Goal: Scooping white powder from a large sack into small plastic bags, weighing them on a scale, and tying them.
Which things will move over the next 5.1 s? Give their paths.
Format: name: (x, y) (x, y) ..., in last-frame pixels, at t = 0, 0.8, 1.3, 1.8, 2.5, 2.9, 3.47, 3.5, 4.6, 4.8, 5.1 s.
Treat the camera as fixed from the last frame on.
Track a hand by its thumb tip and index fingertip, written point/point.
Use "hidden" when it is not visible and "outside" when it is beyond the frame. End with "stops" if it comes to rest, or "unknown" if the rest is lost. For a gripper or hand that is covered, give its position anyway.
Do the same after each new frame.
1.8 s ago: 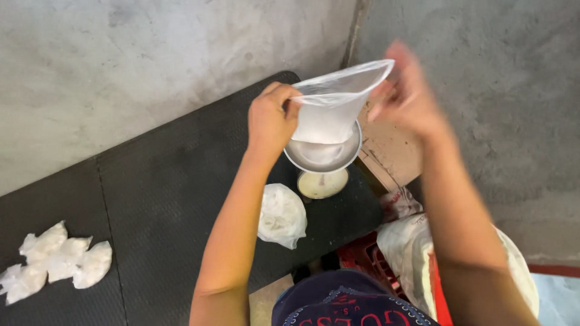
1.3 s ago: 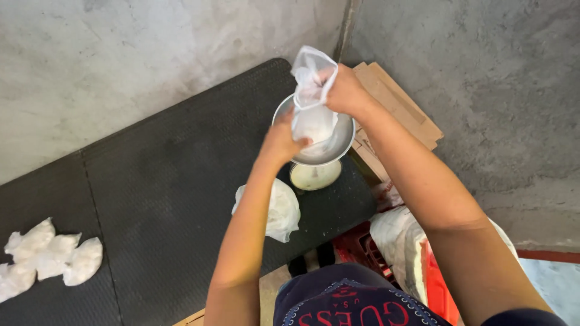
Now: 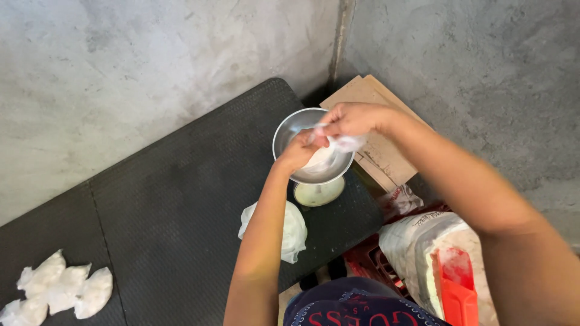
small plastic bag of white powder: (323, 152) (320, 152) (341, 123) (314, 115) (319, 136) (317, 139) (326, 140) (327, 139) (289, 137) (251, 151) (176, 191)
left hand: (325, 142)/(321, 132) (315, 149)/(313, 146) (328, 116)/(336, 111) (305, 106)/(310, 103) (317, 113)/(317, 112) (315, 119)/(316, 120) (316, 125)/(314, 123) (316, 125)/(312, 124) (276, 136)/(271, 133) (235, 152)/(230, 150) (158, 198)/(153, 198)
right hand: (324, 142)/(326, 146) (332, 157)/(333, 163) (305, 155)/(299, 148) (331, 102)/(323, 103) (317, 119)/(317, 118) (319, 120)/(321, 116) (322, 109)/(321, 108) (322, 108)/(321, 107) (302, 126)/(302, 124) (259, 139)/(260, 134) (182, 179)/(182, 175)

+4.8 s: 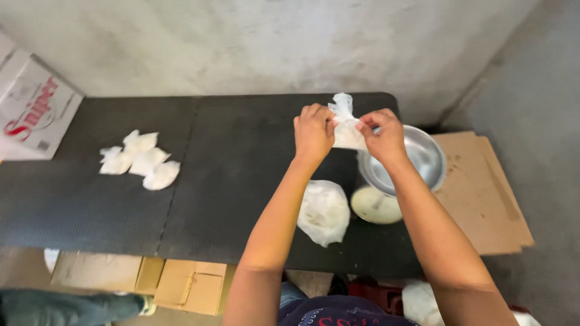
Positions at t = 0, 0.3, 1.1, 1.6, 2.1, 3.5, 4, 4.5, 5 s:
small plastic bag of white powder: (348, 129) (274, 129) (175, 133) (175, 130) stops
thin translucent plastic bag: hidden hidden hidden hidden hidden hidden hidden (361, 197) (422, 255)
left hand: (336, 123)/(334, 119) (260, 126)/(257, 123) (163, 135)/(160, 135) (164, 131)/(162, 128) (185, 113)/(181, 108) (338, 193)/(341, 187) (328, 203)/(333, 198) (357, 193)/(367, 188) (416, 244)/(431, 234)
right hand: (359, 124)/(362, 121) (283, 122)/(284, 119) (179, 125)/(180, 125) (181, 120)/(178, 119) (193, 112)/(196, 105) (340, 197)/(343, 192) (340, 227)/(342, 216) (350, 211)/(376, 191) (466, 280)/(485, 273)

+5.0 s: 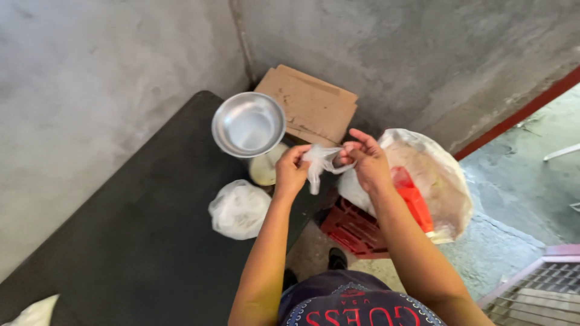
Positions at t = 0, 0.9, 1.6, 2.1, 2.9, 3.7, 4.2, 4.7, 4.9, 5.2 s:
thin translucent plastic bag: (320, 163) (320, 142) (296, 127) (268, 116) (242, 121) (249, 120) (252, 128) (255, 123) (253, 122) (252, 127)
left hand: (311, 161)/(310, 145) (310, 132)/(306, 134) (272, 112)/(277, 116) (231, 119)/(226, 110) (212, 139)/(209, 119) (227, 143)/(225, 118) (242, 156)/(228, 126) (252, 148)/(240, 125) (270, 149)/(261, 130) (297, 156)/(290, 135)
right hand: (350, 147)/(352, 133) (333, 137)/(337, 138) (310, 123)/(317, 123) (298, 99)/(296, 91) (277, 111)/(251, 94) (278, 115)/(254, 84) (282, 122)/(254, 97) (276, 129)/(261, 98) (284, 141)/(270, 107) (302, 154)/(292, 119)

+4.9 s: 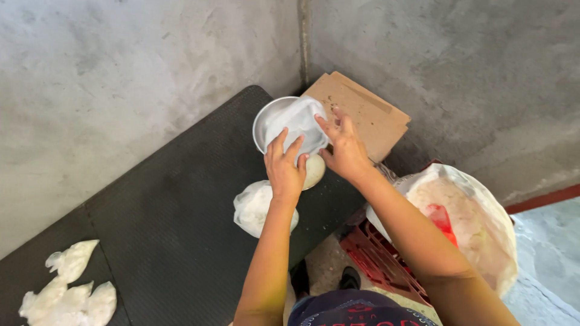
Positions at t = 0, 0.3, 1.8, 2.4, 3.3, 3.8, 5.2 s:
red plastic scoop: (440, 223) (440, 223) (428, 246) (423, 231) (445, 230) (450, 245) (404, 195)
left hand: (307, 157)/(302, 137) (332, 170)/(330, 148) (405, 214)/(395, 217) (405, 212)/(395, 213) (403, 213)/(410, 192) (400, 212)/(409, 192) (338, 163)/(339, 148)
right hand: (322, 153)/(316, 117) (337, 170)/(335, 133) (429, 247)/(439, 249) (432, 230)/(426, 233) (447, 243)/(455, 251) (452, 254)/(462, 262) (426, 209)/(432, 209)

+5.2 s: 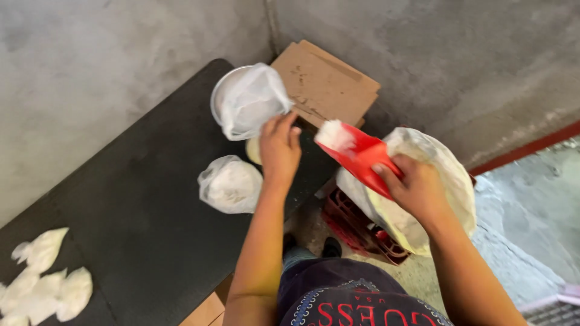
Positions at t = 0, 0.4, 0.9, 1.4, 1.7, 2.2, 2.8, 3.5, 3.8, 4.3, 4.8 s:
red plastic scoop: (360, 156) (261, 100) (259, 93) (315, 131) (396, 166) (425, 204) (408, 205) (392, 188) (396, 189) (413, 190) (311, 130)
left hand: (297, 130)/(297, 114) (238, 130)/(233, 111) (235, 119)/(231, 98) (276, 142)/(270, 124) (349, 165)/(347, 148) (376, 186)/(372, 162) (367, 187)/(367, 162) (368, 192)/(371, 165) (369, 191)/(371, 164) (357, 171)/(357, 148) (267, 137)/(262, 117)
right hand: (379, 167)/(387, 167) (266, 104)/(280, 100) (272, 97)/(276, 95) (326, 136)/(340, 135) (409, 173)/(418, 176) (432, 214)/(444, 217) (412, 214)/(423, 215) (396, 198)/(407, 200) (399, 198)/(410, 201) (422, 203)/(435, 202) (322, 136)/(337, 133)

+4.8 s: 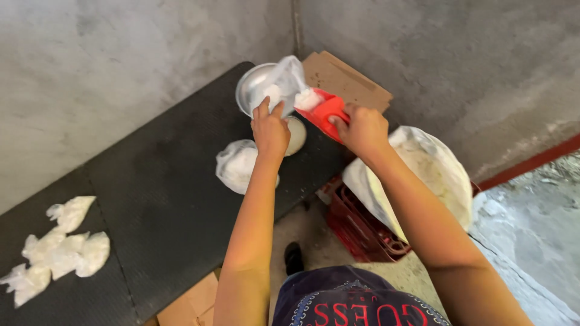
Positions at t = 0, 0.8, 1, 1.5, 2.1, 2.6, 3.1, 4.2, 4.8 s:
red plastic scoop: (324, 112) (286, 85) (292, 86) (352, 125) (442, 177) (430, 193) (421, 185) (417, 186) (344, 118)
left hand: (285, 121)/(282, 102) (262, 108)/(259, 92) (263, 108)/(258, 90) (322, 131)/(320, 111) (387, 167)/(387, 147) (391, 179)/(385, 156) (389, 181)/(382, 157) (378, 172)/(376, 152) (296, 120)/(292, 100)
right hand: (332, 118)/(346, 117) (299, 89)/(300, 89) (299, 93)/(311, 89) (360, 134)/(373, 132) (449, 186)/(465, 190) (434, 204)/(446, 204) (423, 195)/(434, 195) (423, 196)/(434, 198) (355, 125)/(367, 124)

